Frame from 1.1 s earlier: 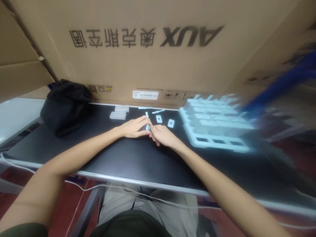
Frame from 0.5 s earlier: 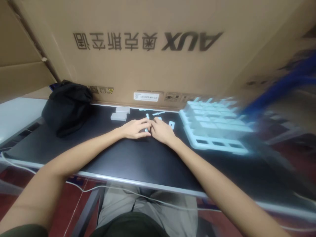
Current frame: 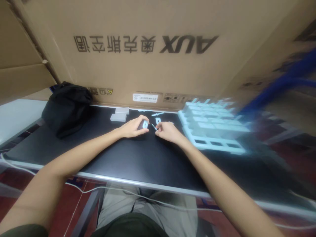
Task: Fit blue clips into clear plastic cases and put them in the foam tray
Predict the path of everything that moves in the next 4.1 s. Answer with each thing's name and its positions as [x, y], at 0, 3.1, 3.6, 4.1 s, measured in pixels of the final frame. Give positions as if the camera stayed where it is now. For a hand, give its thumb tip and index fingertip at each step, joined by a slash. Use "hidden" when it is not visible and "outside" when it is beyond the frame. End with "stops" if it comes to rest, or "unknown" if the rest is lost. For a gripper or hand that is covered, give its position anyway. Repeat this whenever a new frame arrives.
clear plastic case: [118, 118] [131, 118] [137, 124] [143, 125]
blue slotted lid: [158, 120] [158, 120] [157, 123] [153, 117]
left hand: [147, 130]/[149, 122] [138, 123]/[136, 121] [144, 128]/[140, 129] [152, 137]/[148, 121]

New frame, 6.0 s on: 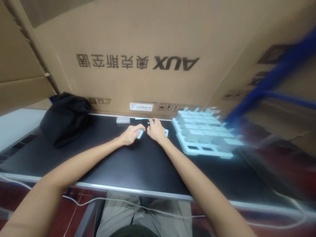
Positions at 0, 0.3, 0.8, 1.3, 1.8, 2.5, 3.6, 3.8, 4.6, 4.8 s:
clear plastic case: [137, 134] [136, 133] [133, 132] [142, 134] [144, 134] [149, 139] hidden hidden [208, 146] [212, 149]
blue slotted lid: [140, 134] [139, 131] [135, 126] [143, 130] [146, 130] [149, 132] [211, 133] [218, 144] [209, 139] [211, 141]
left hand: [140, 131]/[145, 132] [139, 126]/[143, 131] [136, 124]/[140, 127] [146, 140]/[146, 126] [150, 143]/[148, 128] [150, 143]/[149, 132] [128, 121]/[126, 117] [128, 123]/[125, 119] stops
right hand: [150, 127]/[149, 119] [150, 128]/[148, 125] [154, 124]/[152, 124] [154, 118]/[156, 125] [153, 115]/[155, 123] [151, 122]/[151, 118] [199, 133]/[202, 132] [212, 142]/[217, 140] [203, 146]/[208, 133] [207, 145]/[209, 134]

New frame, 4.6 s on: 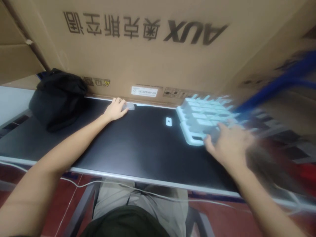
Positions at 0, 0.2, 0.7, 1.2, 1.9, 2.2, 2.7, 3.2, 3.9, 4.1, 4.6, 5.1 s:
clear plastic case: [129, 106] [128, 107] [120, 109] [131, 115] [141, 120] [137, 123] [137, 125] [136, 122] [140, 124] [141, 121] [141, 121] [167, 124]
blue slotted lid: [169, 122] [169, 122] [169, 122] [163, 119] [152, 114] [145, 120] [146, 123] [144, 124] [146, 124] [147, 121] [149, 121] [177, 122]
blue plastic stick: [142, 105] [142, 105] [142, 105] [142, 105] [142, 105] [142, 105] [142, 105] [141, 108] [159, 118] [158, 119] [158, 116] [181, 117]
left hand: [128, 109]/[126, 106] [128, 110]/[126, 106] [128, 111]/[127, 105] [133, 120]/[137, 110] [147, 130]/[147, 112] [147, 128]/[147, 111] [146, 131]/[146, 118] [145, 129]/[146, 120] [148, 130]/[148, 120] [149, 128]/[149, 117] [147, 128]/[151, 113] [169, 129]/[177, 120]
right hand: [208, 136]/[216, 123] [212, 135]/[217, 123] [208, 135]/[218, 125] [162, 122]/[167, 122] [153, 115]/[154, 111] [144, 121]/[147, 124] [148, 117]/[146, 120] [143, 110]/[141, 110] [154, 118]/[160, 116] [153, 116]/[160, 116] [151, 116]/[156, 117] [178, 125]/[177, 121]

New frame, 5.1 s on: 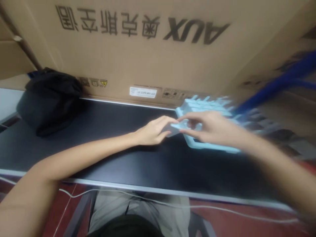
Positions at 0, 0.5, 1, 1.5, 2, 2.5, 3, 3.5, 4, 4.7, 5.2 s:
clear plastic case: [171, 130] [209, 137] [209, 140] [196, 140] hidden hidden hidden hidden hidden hidden hidden
blue slotted lid: [178, 125] [216, 133] [214, 136] [201, 135] hidden hidden hidden hidden hidden hidden hidden
light blue mold tray: [213, 137] [213, 137] [213, 137] [213, 137] [161, 123] [149, 112] [195, 113] [208, 113] [206, 111] stops
light blue mold tray: [205, 107] [205, 107] [205, 107] [205, 107] [208, 114] [210, 120] [217, 140] [224, 136] [219, 136] stops
clear plastic case: hidden hidden hidden hidden hidden hidden hidden hidden [237, 143] [288, 140] [161, 111]
blue slotted lid: hidden hidden hidden hidden hidden hidden hidden hidden [240, 135] outside [153, 110]
blue plastic stick: hidden hidden hidden hidden hidden hidden hidden hidden [253, 131] outside [148, 106]
left hand: [170, 134]/[179, 123] [212, 143]/[216, 131] [202, 146]/[211, 133] [193, 148]/[198, 133] [140, 131]/[143, 118] [134, 121]/[135, 109] [173, 123]/[181, 110] [186, 124]/[192, 110] [186, 127]/[183, 124] [183, 120]/[183, 119] [134, 90]/[139, 96]
right hand: [181, 129]/[179, 125] [224, 133]/[214, 132] [226, 135]/[216, 136] [206, 138]/[204, 135] unknown

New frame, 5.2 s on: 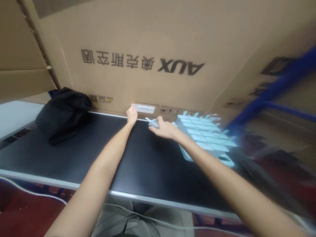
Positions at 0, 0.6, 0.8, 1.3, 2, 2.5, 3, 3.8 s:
clear plastic case: [159, 124] [152, 118] [154, 123] [149, 127] [160, 125] stops
blue slotted lid: [152, 123] [149, 127] [149, 127] hidden hidden [144, 121] stops
right hand: [152, 127]/[159, 122] [147, 120]/[155, 116] [149, 125]/[157, 121] [149, 131]/[150, 127] [160, 129]/[160, 122] [160, 129]/[160, 124] [181, 143]/[182, 137] [206, 154]/[219, 160]

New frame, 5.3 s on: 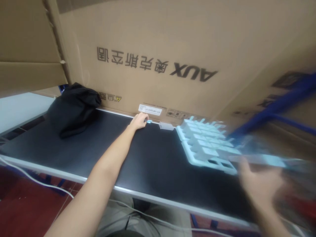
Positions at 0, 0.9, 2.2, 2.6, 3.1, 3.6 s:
clear plastic case: hidden [153, 124] [163, 128] [164, 128] [168, 131] [168, 131]

